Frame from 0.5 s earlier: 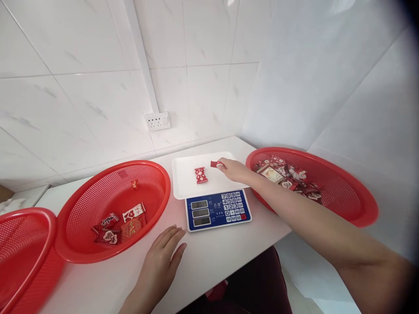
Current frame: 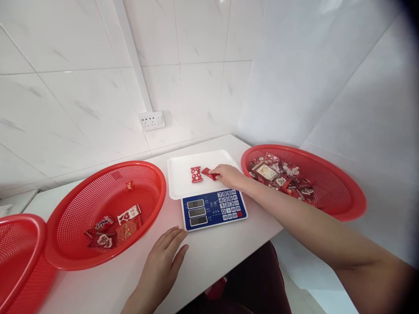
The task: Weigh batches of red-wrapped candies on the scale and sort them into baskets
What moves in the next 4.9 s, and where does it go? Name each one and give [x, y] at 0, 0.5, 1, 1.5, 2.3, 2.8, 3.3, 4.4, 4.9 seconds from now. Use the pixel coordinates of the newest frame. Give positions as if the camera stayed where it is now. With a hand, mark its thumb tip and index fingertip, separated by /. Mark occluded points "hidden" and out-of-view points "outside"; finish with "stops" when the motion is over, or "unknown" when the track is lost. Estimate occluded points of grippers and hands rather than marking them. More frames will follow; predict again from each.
long red candy with white lettering: hidden hidden hidden hidden [237, 208] [221, 224] [213, 240] [204, 242] [200, 243]
small orange-red candy: hidden hidden hidden hidden [239, 224] [215, 236] hidden [191, 248] [187, 249]
red and black candy: hidden hidden hidden hidden [214, 196] [202, 231] [198, 235] [181, 234] [177, 236]
left hand: [184, 247]/[188, 234] [183, 250]/[184, 235] [195, 245]/[197, 232] [194, 249]/[197, 235] [209, 205]/[211, 191] [212, 241]/[211, 221] [208, 231]/[212, 227] [193, 233]/[193, 230] [189, 233]/[189, 230]
right hand: [215, 176]/[209, 175] [241, 161]/[237, 153] [285, 190]/[294, 172] [291, 182]/[289, 173] [236, 224]/[220, 209] [215, 240]/[201, 217] [205, 249]/[195, 218] [213, 177]/[208, 164] [204, 183]/[198, 177]

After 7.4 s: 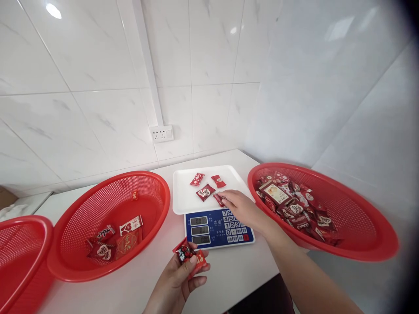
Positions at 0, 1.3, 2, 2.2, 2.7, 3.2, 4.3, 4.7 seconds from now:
small orange-red candy: [199, 261] [251, 197] [207, 182] [210, 178] stops
red and black candy: [184, 252] [188, 249] [176, 260] [179, 262] [209, 278] [211, 280] [224, 177] [222, 176]
left hand: [199, 253]/[195, 246] [197, 248]/[199, 242] [185, 260]/[185, 250] [186, 262]/[188, 253] [218, 290]/[217, 280] [213, 284]/[211, 292] [203, 265]/[206, 260] [186, 266]/[190, 264]
right hand: [223, 198]/[216, 194] [256, 201]/[258, 195] [212, 175]/[212, 172] [213, 184]/[210, 179] [210, 282]/[205, 279] [217, 274]/[222, 285] [226, 176]/[228, 180] [225, 172]/[227, 176]

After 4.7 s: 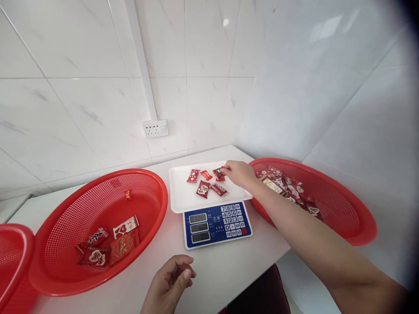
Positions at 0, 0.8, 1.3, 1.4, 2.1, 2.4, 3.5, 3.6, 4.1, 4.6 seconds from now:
red candy with white floral pattern: [193, 175] [193, 175] [193, 175] [193, 175] [193, 175] [193, 175] [193, 172] [190, 173] [187, 182] [187, 182]
long red candy with white lettering: [219, 189] [219, 189] [219, 189] [219, 189] [219, 189] [219, 189] [219, 189] [219, 189] [219, 189] [227, 191]
red and black candy: [220, 172] [202, 171] [200, 176] [200, 176] [200, 176] [200, 176] [199, 176] [197, 178] [196, 179] [194, 181]
left hand: [190, 267]/[193, 264] [191, 275]/[193, 269] [191, 275]/[194, 270] [192, 272]/[194, 268] [232, 288]/[233, 279] [226, 276]/[231, 260] [213, 184]/[207, 180] [208, 183]/[203, 182] [230, 180]/[227, 179] [234, 200]/[233, 187]
right hand: [224, 168]/[225, 173] [205, 168]/[204, 172] [223, 172]/[218, 173] [245, 184]/[239, 185] [274, 242]/[266, 252] [263, 250]/[253, 248] [271, 264]/[258, 257] [271, 264]/[259, 258] [265, 268]/[253, 261] [249, 262]/[239, 257]

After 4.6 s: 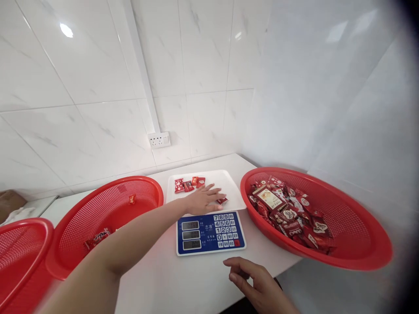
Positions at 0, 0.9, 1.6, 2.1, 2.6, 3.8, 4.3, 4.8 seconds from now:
long red candy with white lettering: [221, 200] [205, 193] [201, 193] [201, 193] [201, 193] [205, 191] [294, 198] hidden
red plastic basket: [105, 222] [105, 222] [105, 222] [115, 221] [107, 249] [144, 202] stops
left hand: [222, 208]/[225, 196] [204, 206]/[206, 184] [151, 191]/[148, 176] [77, 219]/[74, 210] [96, 211]/[100, 198] [196, 261]/[200, 245] [201, 256]/[202, 247] unknown
right hand: [229, 272]/[222, 266] [232, 276]/[226, 269] [228, 281]/[222, 273] [217, 282]/[212, 273] [222, 284]/[216, 274] [205, 195]/[204, 189] [289, 203]/[284, 199] [307, 224]/[304, 216]

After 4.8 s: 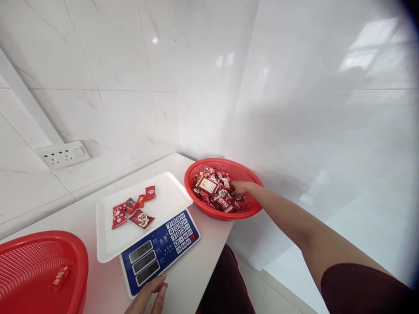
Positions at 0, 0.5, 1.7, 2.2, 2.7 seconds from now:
red rectangular candy with white label: hidden [216, 173] [153, 211] stops
right hand: [233, 197]/[231, 192] [217, 173]/[215, 173] [166, 216]/[161, 214] [160, 212]/[159, 214] [212, 199]/[208, 189]

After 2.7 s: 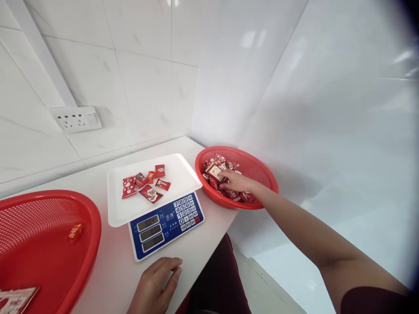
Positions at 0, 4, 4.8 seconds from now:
small bright red candy: hidden [220, 180] [170, 270]
left hand: [179, 272]/[184, 265] [172, 264]/[179, 259] [169, 260]/[173, 277]
right hand: [221, 185]/[217, 175] [220, 174]/[220, 175] [167, 266]/[167, 266]

